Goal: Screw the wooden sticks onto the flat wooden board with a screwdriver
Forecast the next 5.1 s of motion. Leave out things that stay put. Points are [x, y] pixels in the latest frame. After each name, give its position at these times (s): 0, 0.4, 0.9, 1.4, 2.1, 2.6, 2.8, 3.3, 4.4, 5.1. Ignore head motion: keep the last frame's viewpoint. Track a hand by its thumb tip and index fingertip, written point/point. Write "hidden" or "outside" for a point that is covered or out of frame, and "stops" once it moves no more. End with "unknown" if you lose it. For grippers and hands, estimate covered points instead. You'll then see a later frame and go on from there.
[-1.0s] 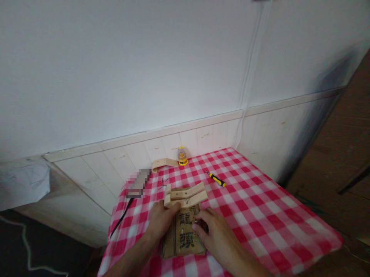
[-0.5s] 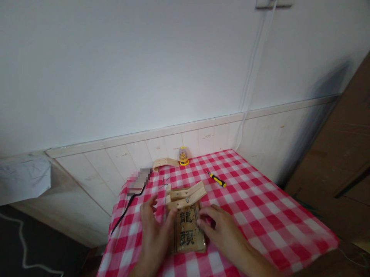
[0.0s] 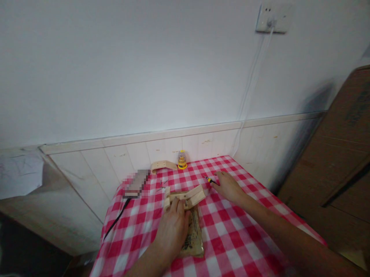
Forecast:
yellow and black screwdriver: [213, 182] [214, 182] [201, 171] [188, 176] [189, 183] [187, 184] stops
left hand: [183, 209]/[185, 203] [184, 205]/[185, 201] [185, 206]/[187, 203] [184, 206]/[188, 203] [184, 208]/[186, 206] [185, 208]/[190, 205] [186, 208]/[190, 204] [185, 208]/[191, 206] [185, 210]/[192, 210] [185, 208]/[192, 211]
right hand: [212, 181]/[214, 178] [216, 183]/[217, 186] [198, 172]/[200, 169] [189, 174]/[193, 166] [191, 184]/[193, 171] [189, 184]/[188, 172] [189, 185]/[188, 172] [188, 186]/[184, 174] stops

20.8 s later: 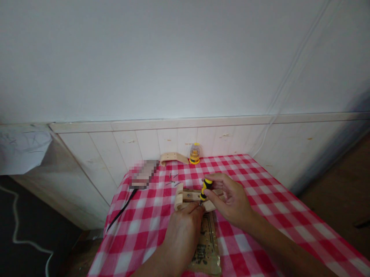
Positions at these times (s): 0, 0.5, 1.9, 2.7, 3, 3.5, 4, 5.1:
yellow and black screwdriver: [205, 189] [205, 189] [203, 191] [203, 190] [203, 190] [203, 191] [203, 190] [226, 171]
left hand: [198, 211]/[206, 216] [198, 210]/[206, 215] [198, 211]/[206, 215] [199, 211]/[207, 213] [199, 211]/[207, 214] [198, 211]/[206, 214] [199, 210]/[206, 215] [184, 187]/[184, 187]
right hand: [206, 188]/[204, 180] [207, 188]/[205, 180] [205, 190]/[201, 181] [205, 189]/[201, 182] [203, 189]/[201, 181] [203, 190]/[201, 182] [205, 189]/[202, 182] [227, 164]/[232, 162]

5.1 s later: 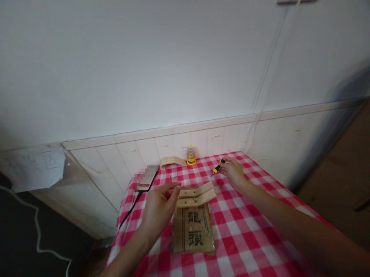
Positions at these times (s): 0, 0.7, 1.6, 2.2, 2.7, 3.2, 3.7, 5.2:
yellow and black screwdriver: [218, 168] [214, 175] [216, 184] [219, 198] [218, 192] [206, 191] [205, 192] [205, 195]
printed wooden board with two curved sticks attached: [194, 220] [194, 220] [194, 220] [194, 222] [195, 226] [195, 227] [195, 229] [198, 229]
left hand: [179, 184]/[180, 185] [167, 183]/[169, 183] [171, 207]/[167, 213] [186, 195]/[181, 200] [184, 194]/[182, 197] [185, 199]/[186, 200] [192, 204]/[193, 208] [189, 207]/[192, 210]
right hand: [218, 162]/[222, 160] [214, 168]/[215, 164] [207, 177]/[205, 177] [211, 195]/[204, 191] [210, 192]/[205, 187] [195, 200]/[198, 199] [194, 199]/[194, 199] [197, 201]/[196, 201]

